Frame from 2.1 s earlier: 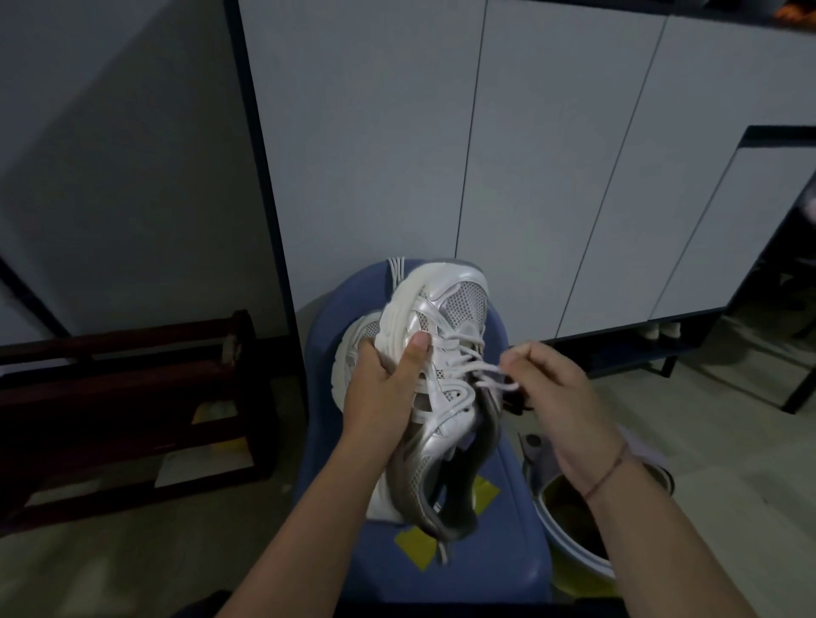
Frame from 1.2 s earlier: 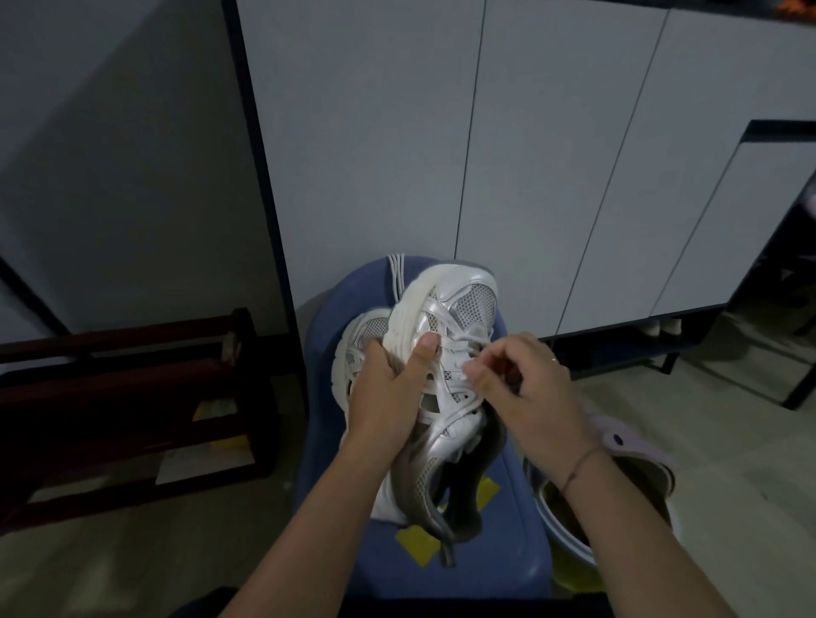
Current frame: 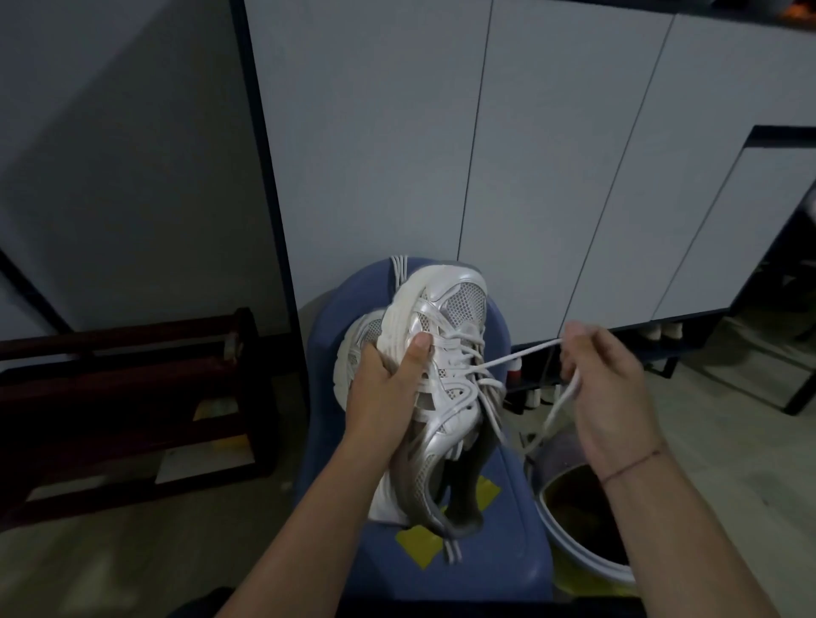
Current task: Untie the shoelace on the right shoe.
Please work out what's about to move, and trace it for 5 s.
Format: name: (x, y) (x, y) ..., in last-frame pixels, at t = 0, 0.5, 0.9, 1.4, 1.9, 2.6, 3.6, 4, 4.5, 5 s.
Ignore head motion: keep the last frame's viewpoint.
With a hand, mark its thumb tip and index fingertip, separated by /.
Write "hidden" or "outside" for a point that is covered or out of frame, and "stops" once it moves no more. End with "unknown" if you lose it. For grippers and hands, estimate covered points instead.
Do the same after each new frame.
white shoelace: (507, 358) (470, 363) (482, 370) (499, 358) (484, 357) (484, 347) (479, 353) (493, 347) (492, 336) (493, 344)
left hand: (429, 327)/(412, 345) (432, 333)/(412, 364) (432, 332)/(408, 365) (430, 329)/(417, 351) (430, 326)/(423, 335) (433, 328)/(422, 349) (430, 325)/(420, 328) (424, 331)/(420, 338) (433, 324)/(421, 330) (413, 329)/(407, 328)
right hand: (565, 323)/(560, 347) (477, 354)/(485, 373) (499, 350)/(506, 350) (553, 323)/(537, 344) (495, 349)/(496, 363) (502, 346)/(496, 356) (489, 375)/(483, 349) (530, 333)/(530, 351) (492, 364)/(486, 356) (551, 331)/(533, 339)

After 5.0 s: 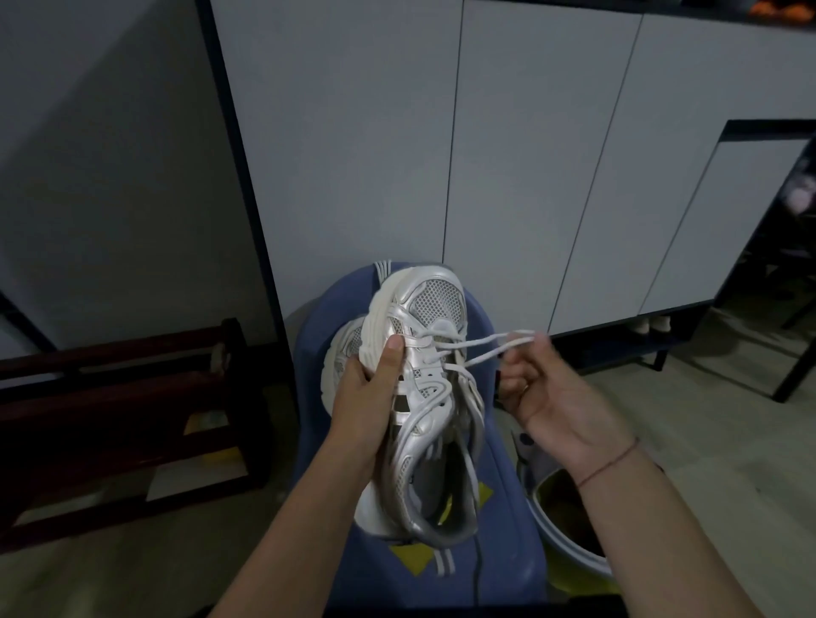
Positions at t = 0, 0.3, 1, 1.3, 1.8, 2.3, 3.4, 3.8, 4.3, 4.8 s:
white shoelace: (474, 347) (463, 353) (459, 352) (480, 358) (477, 361) (477, 361) (446, 359) (447, 362) (471, 360) (468, 363)
left hand: (394, 335)/(389, 334) (398, 334)/(396, 335) (399, 336)/(399, 339) (391, 332)/(392, 330) (394, 336)/(392, 341) (397, 334)/(394, 333) (419, 339)/(401, 368) stops
right hand: (531, 331)/(513, 340) (480, 355)/(475, 366) (474, 356)/(471, 365) (558, 329)/(555, 339) (514, 336)/(514, 349) (512, 338)/(509, 349) (443, 371)/(458, 389) (451, 357)/(464, 380) (507, 339)/(510, 355) (485, 339)/(489, 368)

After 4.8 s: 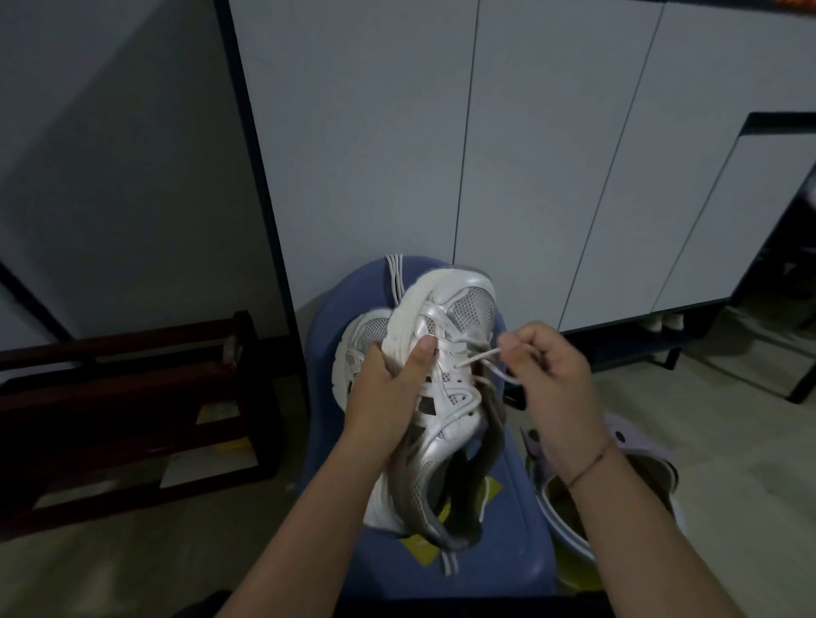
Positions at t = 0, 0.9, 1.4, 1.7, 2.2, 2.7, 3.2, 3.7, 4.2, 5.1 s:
white shoelace: (482, 357) (503, 351) (471, 358) (490, 355) (493, 348) (459, 354) (481, 362) (465, 353) (511, 348) (496, 342)
right hand: (499, 333)/(503, 362) (574, 324)/(573, 344) (483, 339)/(488, 360) (536, 335)/(536, 349) (536, 319)/(533, 340) (456, 365)/(471, 377) (493, 345)/(496, 351) (472, 353)/(480, 368) (520, 325)/(512, 359) (522, 321)/(528, 346)

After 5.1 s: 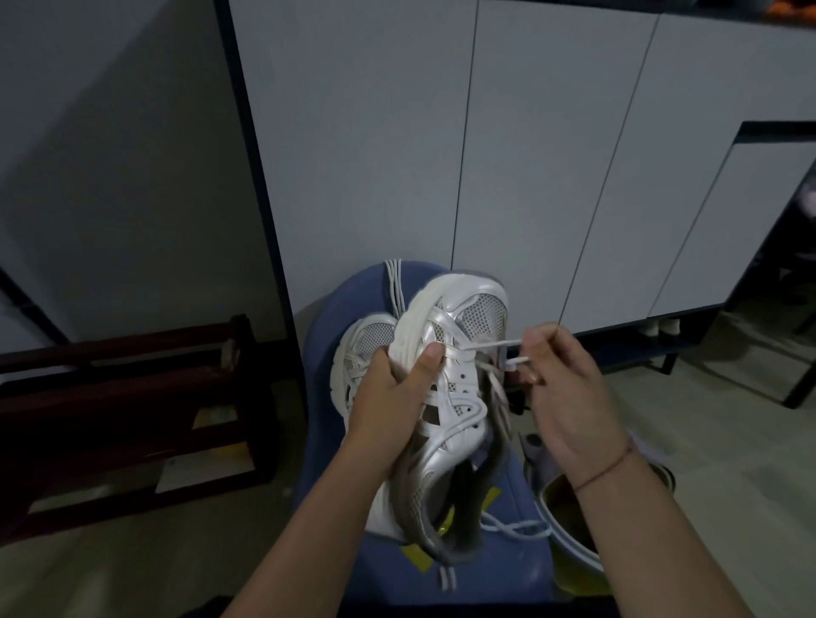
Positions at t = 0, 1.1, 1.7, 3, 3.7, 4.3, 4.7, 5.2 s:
white and silver sneaker: (449, 413) (455, 423) (450, 421) (446, 417) (449, 420) (458, 427) (462, 426) (428, 400)
white shoelace: (495, 348) (483, 362) (504, 365) (518, 340) (507, 344) (474, 368) (527, 347) (496, 359)
left hand: (436, 340)/(413, 373) (450, 349)/(417, 366) (440, 348)/(416, 364) (434, 345)/(413, 367) (438, 348)/(416, 366) (449, 351)/(417, 357) (452, 350)/(430, 378) (408, 328)/(414, 325)
right hand: (520, 326)/(526, 351) (496, 337)/(499, 358) (556, 334)/(558, 342) (587, 309)/(580, 344) (542, 315)/(540, 343) (474, 346)/(483, 369) (575, 318)/(568, 338) (504, 358)/(501, 384)

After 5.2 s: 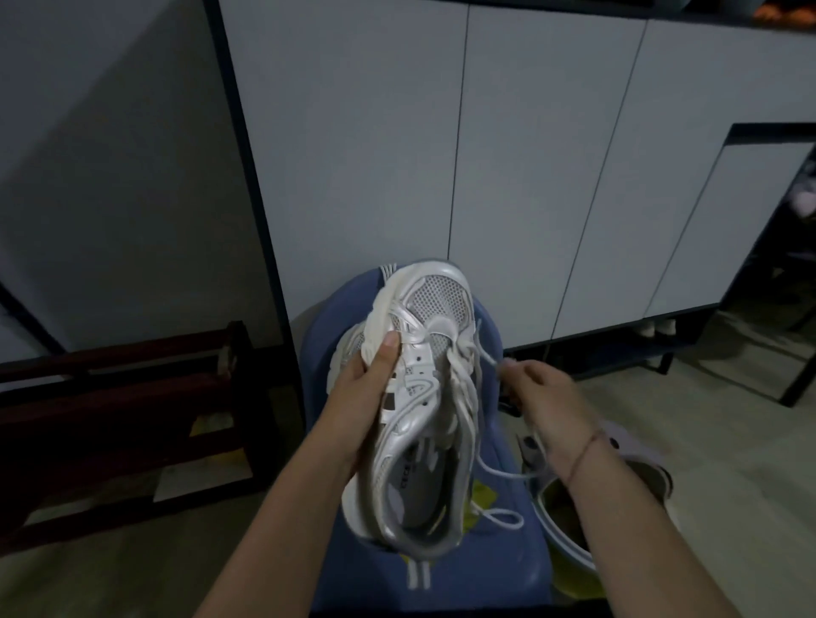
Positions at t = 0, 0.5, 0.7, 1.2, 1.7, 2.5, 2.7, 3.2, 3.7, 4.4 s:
white and silver sneaker: (423, 405) (400, 397) (408, 403) (417, 406) (403, 402) (411, 405) (408, 403) (416, 409) (424, 412) (428, 383)
white shoelace: (491, 363) (465, 378) (491, 348) (481, 371) (548, 356) (558, 358) (556, 391) (518, 367) (504, 364) (538, 371)
left hand: (402, 334)/(409, 330) (374, 325)/(387, 332) (386, 326)/(385, 332) (400, 330)/(391, 331) (378, 333)/(385, 338) (386, 335)/(392, 339) (382, 335)/(387, 340) (392, 339)/(387, 338) (403, 338)/(394, 334) (397, 326)/(414, 330)
right hand: (499, 361)/(496, 388) (467, 357)/(463, 403) (491, 340)/(471, 352) (488, 341)/(491, 368) (577, 317)/(581, 332) (579, 315)/(568, 325) (584, 319)/(592, 351) (543, 319)/(518, 333) (469, 348)/(492, 385) (521, 334)/(499, 347)

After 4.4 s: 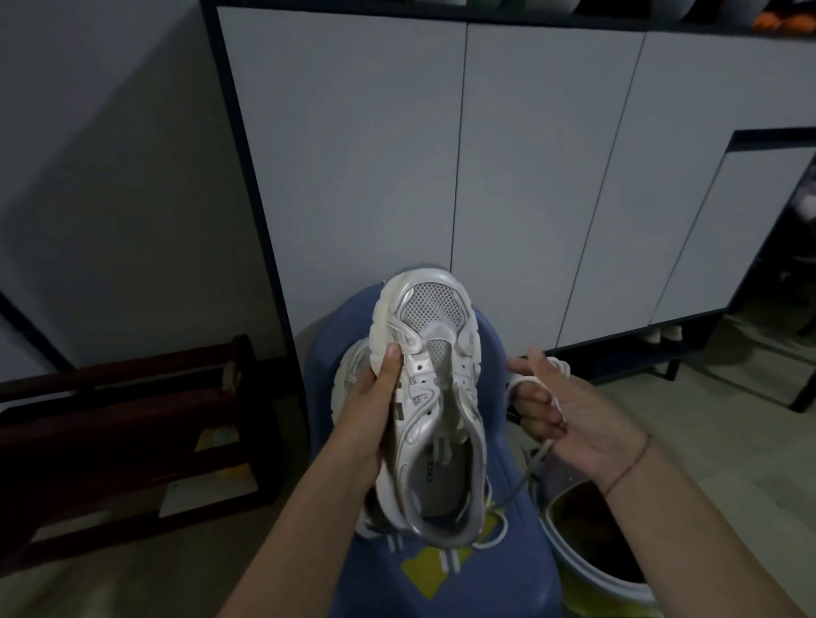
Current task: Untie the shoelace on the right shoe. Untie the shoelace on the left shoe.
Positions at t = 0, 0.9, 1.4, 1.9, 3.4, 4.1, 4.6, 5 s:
white and silver sneaker: (432, 403) (446, 348) (476, 377) (476, 403) (459, 418) stops
white shoelace: (543, 389) (605, 288) (582, 289) (548, 407) (612, 244) (599, 70) (562, 135) (531, 400)
left hand: (401, 345)/(418, 347) (416, 303)/(434, 310) (451, 334)/(453, 336) (451, 369)/(451, 373) (340, 369)/(366, 406) (339, 386)/(356, 412) (343, 393)/(351, 420) (340, 385)/(341, 416)
right hand: (526, 352)/(504, 364) (590, 151)/(559, 172) (572, 179)/(558, 190) (548, 374)/(531, 362) (618, 187)/(592, 171) outside (549, 77)/(526, 61) (529, 359)/(520, 352)

